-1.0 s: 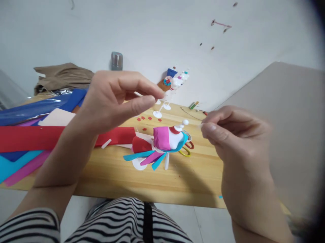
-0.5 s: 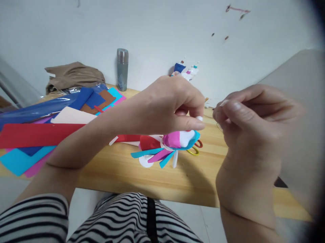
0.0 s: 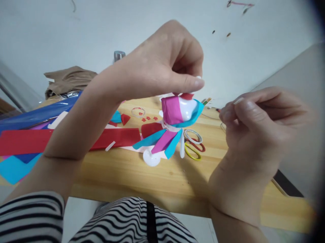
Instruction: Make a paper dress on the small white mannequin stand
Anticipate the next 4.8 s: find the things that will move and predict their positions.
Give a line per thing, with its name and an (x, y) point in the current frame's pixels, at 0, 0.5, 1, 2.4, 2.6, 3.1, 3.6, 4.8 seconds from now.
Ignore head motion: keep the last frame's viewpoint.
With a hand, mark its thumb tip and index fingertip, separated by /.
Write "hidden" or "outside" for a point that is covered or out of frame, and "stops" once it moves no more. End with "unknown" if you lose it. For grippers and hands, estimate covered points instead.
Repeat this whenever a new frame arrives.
small white mannequin with pink and turquoise paper dress: (174, 118) (171, 104) (175, 106) (176, 101) stops
small piece of white double-sided tape: hidden hidden (191, 102) hidden hidden (179, 114) (180, 117) (178, 120)
left hand: (194, 88)/(189, 94) (180, 86)/(179, 89) (184, 91)/(185, 92) (172, 114)/(168, 120) (174, 118)/(171, 123) (171, 114)/(171, 123) (172, 116)/(170, 125) (158, 106)/(160, 108)
right hand: (233, 101)/(236, 113) (209, 101)/(213, 107) (189, 101)/(193, 106) (223, 110)/(216, 113) (198, 113)/(200, 114) (182, 117)/(182, 121) (180, 118)/(180, 121) (177, 120)/(181, 125)

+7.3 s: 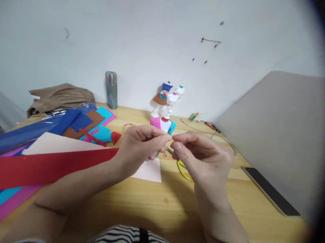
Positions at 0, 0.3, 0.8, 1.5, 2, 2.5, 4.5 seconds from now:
small piece of white double-sided tape: (171, 138) (172, 140) (173, 144) (166, 148) hidden hidden (179, 144)
left hand: (170, 141)/(169, 144) (171, 144)/(174, 151) (167, 144)/(174, 149) (158, 147)/(160, 154) (159, 146)/(158, 152) (153, 138)/(152, 146) (144, 122)/(141, 132)
right hand: (171, 143)/(171, 142) (173, 145)/(171, 146) (174, 146)/(177, 153) (168, 153)/(169, 158) (174, 156)/(167, 147) (174, 139)/(167, 133) (177, 144)/(178, 152)

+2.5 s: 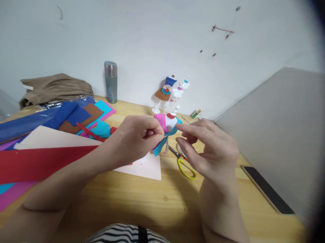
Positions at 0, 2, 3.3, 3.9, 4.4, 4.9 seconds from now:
small piece of white double-sided tape: hidden (186, 144) hidden (207, 144) (184, 155) (177, 155)
left hand: (156, 136)/(155, 145) (148, 118)/(144, 129) (164, 129)/(169, 122) (159, 120)/(163, 122) (167, 151)/(177, 155) (163, 152)/(161, 164)
right hand: (180, 138)/(174, 131) (183, 144)/(185, 153) unknown

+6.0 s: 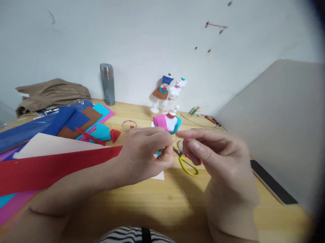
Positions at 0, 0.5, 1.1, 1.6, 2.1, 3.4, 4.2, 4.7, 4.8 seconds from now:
small piece of white double-sided tape: hidden hidden (166, 141) (168, 143) (190, 140) (170, 150) (170, 145) stops
left hand: (161, 143)/(162, 155) (154, 140)/(154, 148) (155, 141)/(156, 151) (156, 141)/(156, 150) (153, 130)/(151, 135) (160, 147)/(161, 153) (155, 141)/(156, 156) (159, 142)/(161, 151) (159, 142)/(162, 151)
right hand: (187, 140)/(181, 133) (180, 136)/(172, 131) (173, 144)/(168, 139) (173, 147)/(176, 155) (194, 142)/(190, 142) (177, 154)/(175, 158) (192, 135)/(191, 125) (174, 145)/(172, 145) (172, 144)/(172, 148)

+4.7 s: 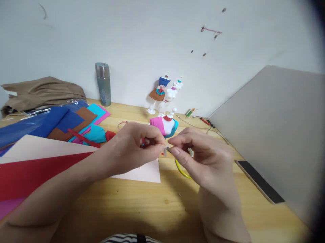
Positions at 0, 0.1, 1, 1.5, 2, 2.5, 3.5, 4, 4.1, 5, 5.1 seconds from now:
small piece of white double-sided tape: (167, 145) (168, 146) (168, 152) (164, 158) (162, 158) (164, 156) (167, 151) stops
left hand: (155, 145)/(157, 155) (156, 145)/(158, 155) (143, 135)/(141, 149) (151, 149)/(156, 161) (146, 153)/(147, 165) (147, 140)/(140, 153) (153, 149)/(153, 161) (152, 141)/(151, 151) (153, 139)/(151, 150) (160, 148)/(159, 158) (158, 148)/(157, 162)
right hand: (171, 149)/(169, 149) (169, 148)/(169, 152) (171, 158)/(169, 166) (169, 164)/(169, 173) (168, 161)/(167, 170) (189, 143)/(190, 137) (171, 152)/(175, 162) (175, 147)/(176, 146) (175, 143)/(175, 141) (172, 152)/(173, 160) (173, 153)/(172, 160)

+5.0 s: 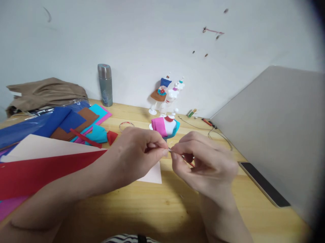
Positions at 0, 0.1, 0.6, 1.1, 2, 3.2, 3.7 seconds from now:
small piece of white double-sided tape: (170, 150) (169, 151) (151, 130) (166, 147) (169, 152) (171, 162) (168, 159)
left hand: (161, 148)/(160, 159) (159, 149)/(158, 162) (147, 132)/(146, 140) (162, 147)/(163, 154) (162, 151)/(163, 158) (167, 163)/(154, 161) (166, 160)/(152, 159)
right hand: (174, 153)/(174, 161) (174, 154)/(173, 161) (185, 146)/(184, 150) (173, 150)/(171, 145) (171, 156)/(173, 163) (167, 162)/(172, 165) (164, 159)/(169, 167)

